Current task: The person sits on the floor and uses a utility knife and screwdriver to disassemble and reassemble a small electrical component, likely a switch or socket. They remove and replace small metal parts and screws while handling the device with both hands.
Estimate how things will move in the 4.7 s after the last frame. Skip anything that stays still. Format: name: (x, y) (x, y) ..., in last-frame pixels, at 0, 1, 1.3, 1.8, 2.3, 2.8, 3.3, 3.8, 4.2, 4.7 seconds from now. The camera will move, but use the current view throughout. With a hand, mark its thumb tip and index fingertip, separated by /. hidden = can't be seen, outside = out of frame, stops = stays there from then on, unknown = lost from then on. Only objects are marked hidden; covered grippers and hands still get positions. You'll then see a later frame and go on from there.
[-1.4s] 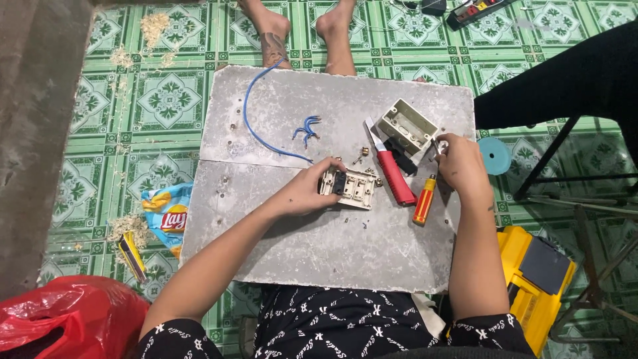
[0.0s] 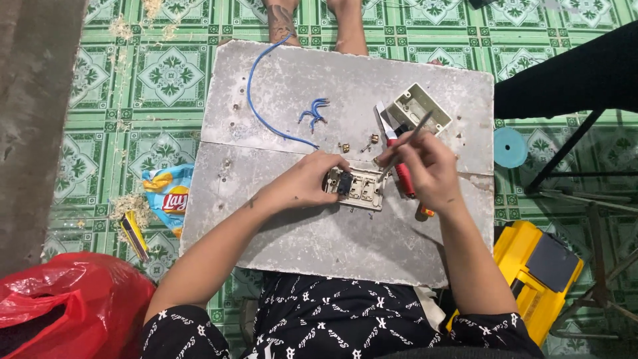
slim metal tweezers: (405, 146) (368, 168) (362, 172) (360, 178) (357, 178) (354, 181) (356, 181) stops
right hand: (400, 149)/(393, 145) (359, 174)/(359, 170) (352, 177)/(351, 173) (343, 184)/(350, 182) (352, 178)/(341, 177) (350, 182)/(341, 181) (346, 186)/(345, 181) (344, 189)/(347, 185) (349, 187)/(349, 185) (362, 179)/(352, 170)

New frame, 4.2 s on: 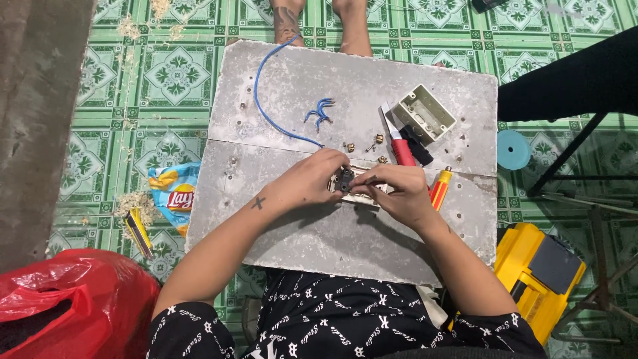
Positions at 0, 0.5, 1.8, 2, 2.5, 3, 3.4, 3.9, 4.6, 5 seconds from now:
slim metal tweezers: (367, 183) (365, 181) (362, 183) (363, 181) (374, 170) (372, 169) (368, 174) (370, 174) stops
left hand: (337, 197)/(345, 165) (337, 196)/(345, 165) (336, 198)/(340, 171) (335, 198)/(338, 173) (348, 197)/(347, 170) (338, 187)/(348, 157) (341, 187)/(350, 162) (350, 195)/(353, 169) stops
right hand: (354, 184)/(354, 183) (367, 176)/(357, 167) (368, 172)/(370, 168) (366, 173)/(367, 168) (377, 159)/(376, 155) (375, 162)/(376, 160) (367, 166)/(370, 165) (362, 175)/(371, 172) (360, 182)/(364, 176) (368, 177)/(365, 177)

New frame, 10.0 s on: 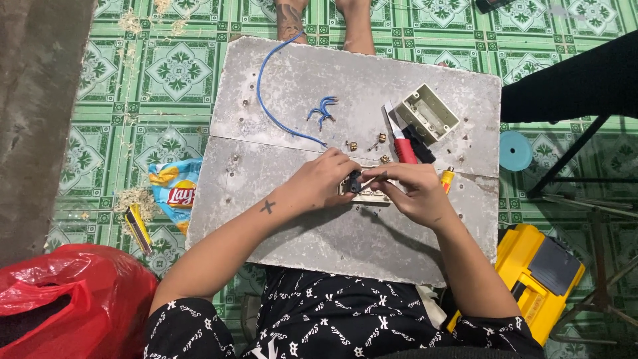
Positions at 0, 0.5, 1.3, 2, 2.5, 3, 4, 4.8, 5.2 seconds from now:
slim metal tweezers: (374, 181) (374, 183) (372, 182) (370, 188) (360, 196) (366, 189) (369, 180) (367, 181) (363, 182)
right hand: (372, 182)/(366, 178) (365, 188)/(370, 184) (367, 182)/(364, 181) (361, 193)/(361, 192) (358, 199)/(350, 201) (363, 193)/(363, 191) (369, 185)/(377, 188) (364, 189)/(367, 190) (364, 189)/(362, 190)

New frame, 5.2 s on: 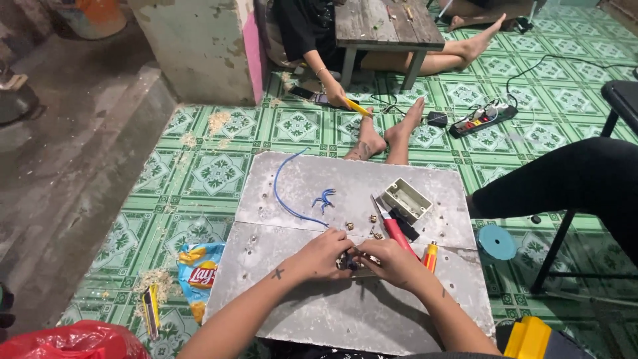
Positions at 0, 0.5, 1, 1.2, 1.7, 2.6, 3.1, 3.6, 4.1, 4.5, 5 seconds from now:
slim metal tweezers: (359, 253) (358, 248) (355, 245) (356, 245) (351, 247) (366, 243) (376, 234) (372, 237) (368, 236) (368, 236) (361, 242)
left hand: (349, 276)/(347, 254) (347, 274)/(348, 250) (347, 272)/(350, 246) (348, 274)/(350, 248) (347, 273)/(348, 258) (346, 269)/(349, 247) (347, 270)/(351, 245) (348, 268)/(352, 244) stops
right hand: (361, 260)/(358, 260) (364, 256)/(360, 254) (360, 253)/(352, 248) (362, 253)/(355, 248) (360, 260)/(352, 255) (366, 249)/(363, 251) (369, 239)/(366, 235) (365, 238)/(359, 237) (359, 239)/(355, 237) (358, 242)/(357, 241) (353, 248)/(358, 248)

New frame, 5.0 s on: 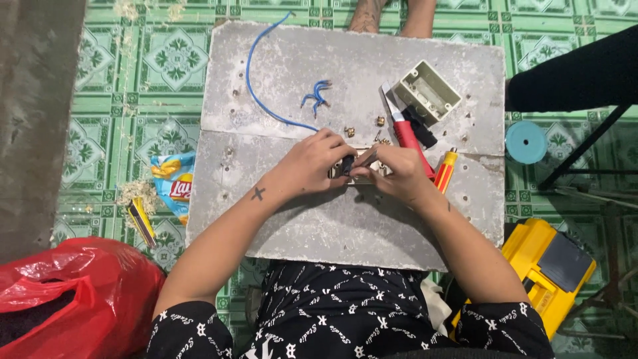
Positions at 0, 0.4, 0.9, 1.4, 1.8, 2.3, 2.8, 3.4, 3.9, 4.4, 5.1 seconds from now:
cream socket plate with black module: (360, 168) (360, 169) (358, 178) (357, 176) (356, 175) (357, 173) (359, 176) (358, 187) (361, 189) stops
slim metal tweezers: (363, 160) (369, 159) (366, 170) (363, 169) (365, 168) (366, 160) (392, 114) (360, 138) (358, 137) (356, 138) (358, 145)
left hand: (343, 181)/(351, 154) (344, 184)/(350, 155) (345, 193)/(351, 164) (343, 189)/(350, 162) (343, 189)/(350, 161) (343, 187)/(349, 160) (344, 188)/(349, 164) (343, 195)/(352, 172) (344, 200)/(353, 175) stops
right hand: (353, 168)/(358, 167) (356, 167)/(362, 166) (358, 177)/(361, 177) (355, 176)/(360, 177) (354, 177)/(360, 176) (352, 175)/(363, 171) (402, 127)/(400, 122) (373, 150)/(372, 138) (368, 152)/(367, 140) (367, 152)/(366, 141) (374, 148)/(373, 138)

